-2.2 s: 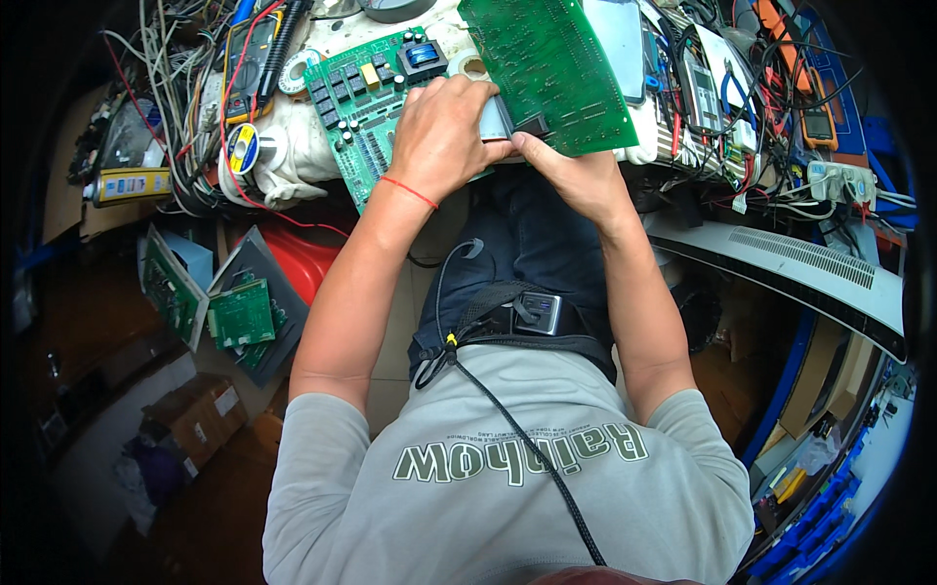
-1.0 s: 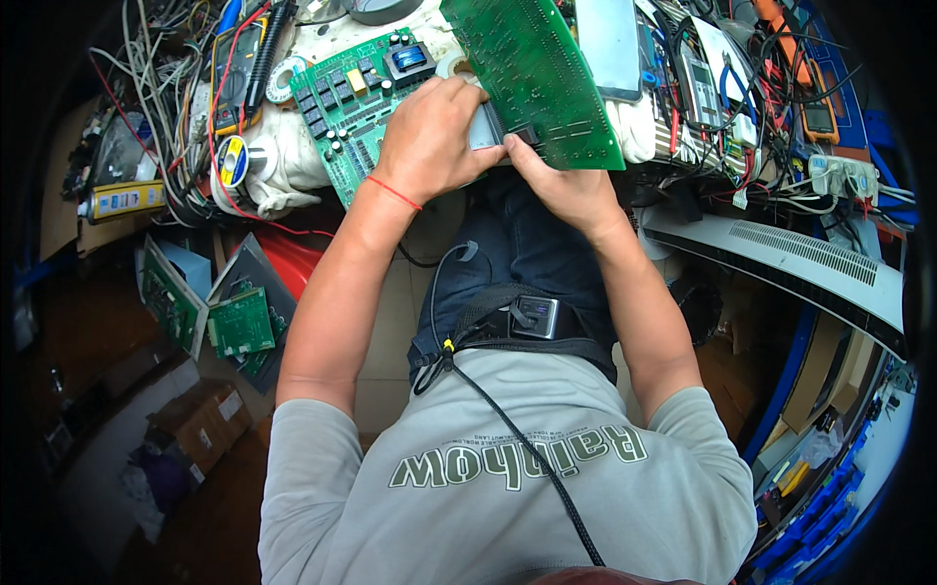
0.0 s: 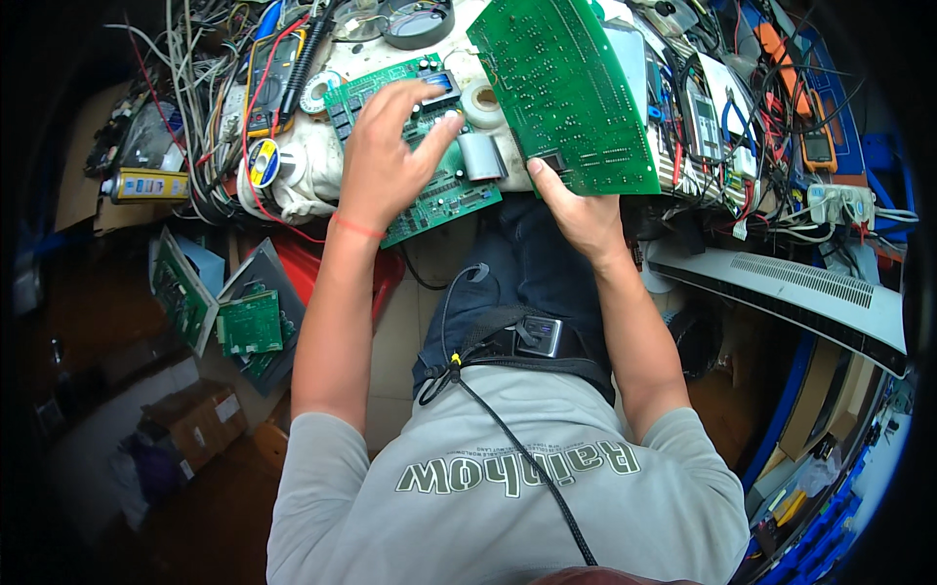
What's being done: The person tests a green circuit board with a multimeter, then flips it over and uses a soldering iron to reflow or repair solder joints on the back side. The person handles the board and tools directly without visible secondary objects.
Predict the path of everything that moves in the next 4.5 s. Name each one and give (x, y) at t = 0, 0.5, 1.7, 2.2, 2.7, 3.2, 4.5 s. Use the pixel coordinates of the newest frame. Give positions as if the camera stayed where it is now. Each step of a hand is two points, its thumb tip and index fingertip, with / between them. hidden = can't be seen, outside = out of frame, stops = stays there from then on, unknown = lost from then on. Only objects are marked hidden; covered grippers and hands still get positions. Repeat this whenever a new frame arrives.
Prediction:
large green circuit board with buttons and digit displays: (564, 95) (560, 93) (564, 91) (654, 108) (664, 138) (681, 153) (622, 150)
green relay circuit board with ribbon cable: (417, 158) (417, 158) (417, 158) (417, 158) (394, 148) (382, 151) (394, 146)
left hand: (456, 124)/(436, 96) (472, 62)/(463, 48) (470, 61)/(465, 48) (357, 95)/(333, 78) (383, 226)/(381, 194) (362, 226)/(365, 187) (337, 248)/(335, 207)
right hand: (533, 165)/(540, 138) (534, 169)/(543, 147) (536, 166)/(543, 143) (604, 165)/(617, 147) (625, 203)/(631, 178) (642, 213)/(651, 186) (575, 231)/(582, 208)

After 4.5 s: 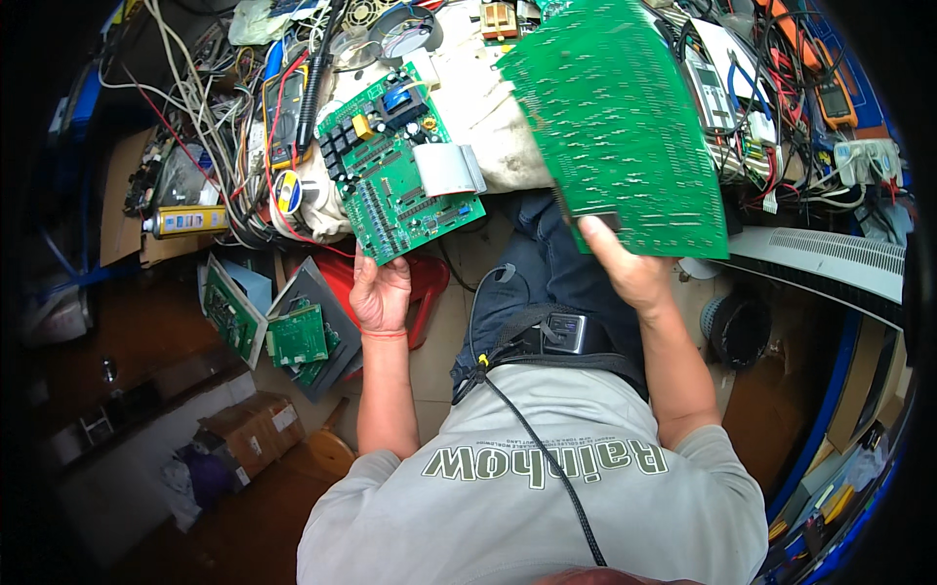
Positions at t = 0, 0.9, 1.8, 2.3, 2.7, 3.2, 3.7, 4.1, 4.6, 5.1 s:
large green circuit board with buttons and digit displays: (622, 135) (600, 144) (593, 137) (586, 135) (594, 136) (586, 137) (619, 143) (617, 140) (626, 145) (569, 125)
green relay circuit board with ribbon cable: (398, 164) (242, 263) (236, 109) (279, 40) (305, 30) (307, 34) (304, 48) stops
solder spool with blue and yellow label: (291, 192) (291, 192) (291, 192) (291, 192) (291, 192) (291, 192) (291, 192) (275, 190) (268, 188) (276, 171)
left hand: (367, 262)/(362, 224) (252, 350)/(249, 326) (236, 178)/(226, 155) (266, 84)/(262, 77) (301, 69)/(295, 58) (311, 60)/(310, 59) (306, 145)/(283, 137) (288, 186)/(258, 180) (287, 184)/(253, 179) (298, 164)/(260, 157)
right hand: (586, 224)/(590, 199) (589, 228)/(594, 205) (584, 227)/(589, 196) (582, 228)/(587, 199) (586, 226)/(590, 199) (582, 230)/(585, 200) (611, 232)/(619, 199) (611, 225)/(618, 193) (619, 227)/(631, 193) (574, 218)/(572, 185)

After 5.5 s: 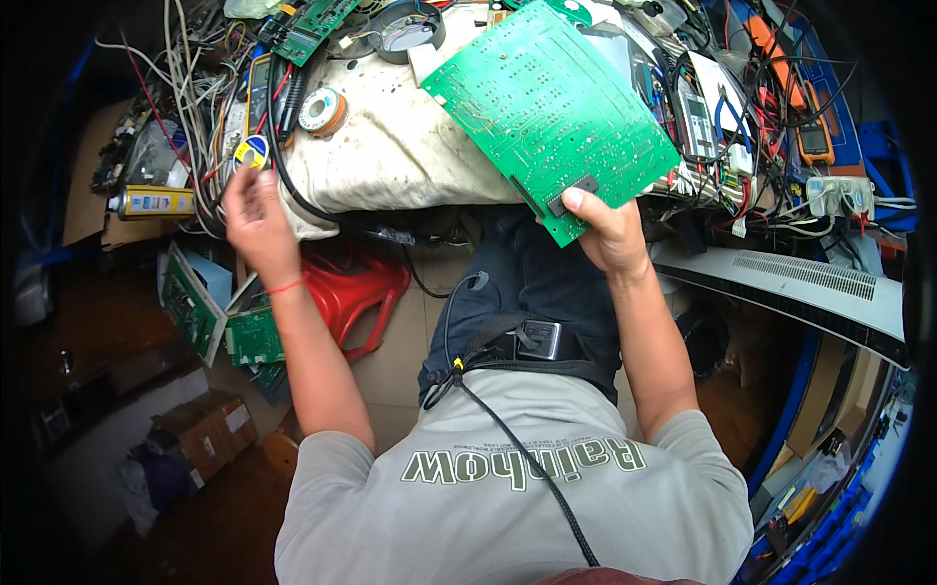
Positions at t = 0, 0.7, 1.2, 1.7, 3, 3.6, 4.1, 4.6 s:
large green circuit board with buttons and digit displays: (550, 120) (521, 119) (485, 90) (473, 166) (467, 160) (464, 172) stops
left hand: (265, 174)/(249, 162) (388, 113)/(409, 94) (369, 126)/(376, 103) (352, 149)/(366, 123) (365, 125)/(388, 111) (396, 159)/(400, 138) (398, 164)/(398, 142) (398, 166)/(396, 145)
right hand: (568, 194)/(563, 146) (578, 189)/(552, 131) (562, 138)/(562, 99) (544, 155)/(532, 119) (578, 149)/(585, 117) (571, 147)/(576, 115) stops

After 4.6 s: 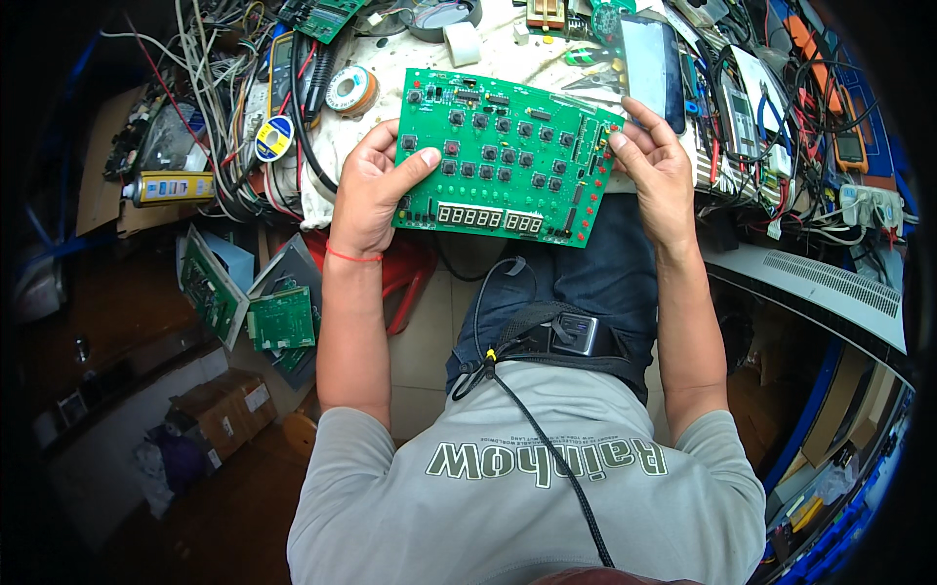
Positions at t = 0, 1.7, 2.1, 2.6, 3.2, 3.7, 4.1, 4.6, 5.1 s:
large green circuit board with buttons and digit displays: (505, 155) (518, 160) (524, 162) (482, 170) (467, 177) (445, 144) (442, 123) stops
roll of clear tape: (463, 44) (463, 44) (463, 44) (463, 44) (471, 34) outside stops
left hand: (435, 150)/(432, 127) (443, 211)/(444, 174) (444, 221)/(468, 197) (462, 277)/(458, 237) (464, 280)/(453, 245) (464, 245)/(448, 210) (481, 202)/(462, 171) (493, 188)/(479, 158) (484, 190)/(474, 163)
right hand: (614, 136)/(621, 100) (622, 193)/(622, 189) (629, 183)/(631, 182) (618, 158)/(605, 141) (467, 29)/(488, 5) (518, 26)/(515, 13) (562, 54)/(556, 38) (538, 124)/(534, 101) (509, 157)/(500, 141)

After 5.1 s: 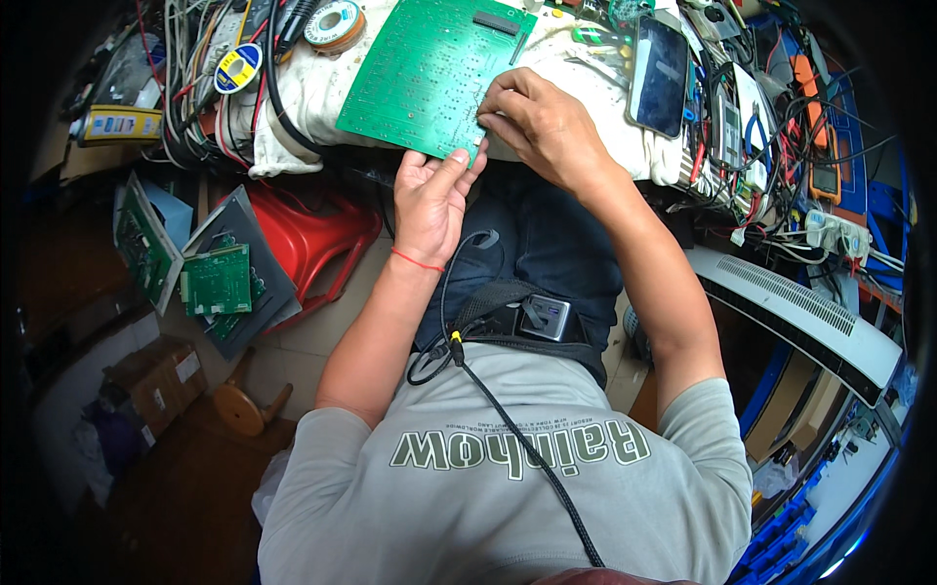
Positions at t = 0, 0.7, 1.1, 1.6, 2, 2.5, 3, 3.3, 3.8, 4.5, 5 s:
soldering iron: hidden hidden hidden outside outside (775, 12) hidden (844, 169) (720, 210) (712, 204) (715, 218)
left hand: (461, 152)/(452, 123) (463, 152)/(454, 121) (459, 154)/(456, 125) (444, 170)/(447, 139) (446, 178)/(445, 147) (453, 165)/(457, 138) (438, 159)/(446, 136) (431, 151)/(441, 137) (441, 151)/(454, 144) (250, 129)/(245, 126) (213, 171)/(215, 170)
right hand: (494, 122)/(489, 103) (489, 145)/(493, 130) (659, 23)/(649, 6) (751, 12)/outside (754, 10)/outside (767, 9)/(769, 9) unknown

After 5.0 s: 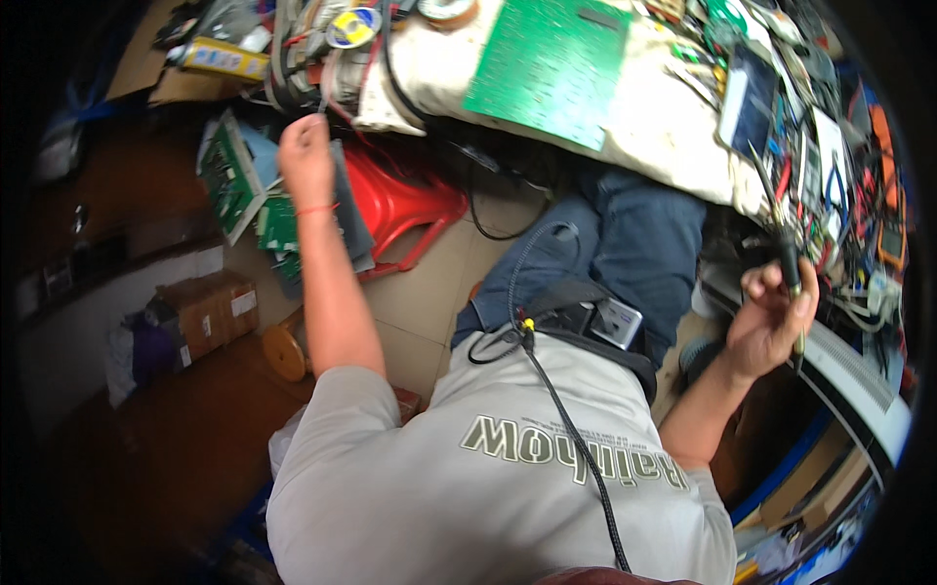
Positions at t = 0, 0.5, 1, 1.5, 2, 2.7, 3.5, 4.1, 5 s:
solder spool with blue and yellow label: (353, 28) (353, 28) (362, 115) (351, 136) (488, 222) (778, 221) (592, 226) (326, 57) (357, 30)
soldering iron: (786, 252) (755, 216) (734, 180) (770, 223) (700, 144) (859, 212) (637, 113) (758, 143) (767, 174)
left hand: (315, 117)/(316, 118) (302, 131)/(319, 130) (375, 116)/(355, 101) (369, 141)/(351, 135) (491, 233)/(458, 175) (438, 280)/(433, 283) (581, 232)/(572, 161) (336, 54)/(335, 51) (338, 73)/(330, 63)
right hand: (807, 304)/(800, 256) (788, 277)/(776, 222) (783, 242)/(759, 185) (805, 294)/(796, 232) (625, 316)/(680, 205) (773, 234)/(844, 225) (532, 246)/(581, 193) (629, 251)/(722, 191) (686, 244)/(742, 209)

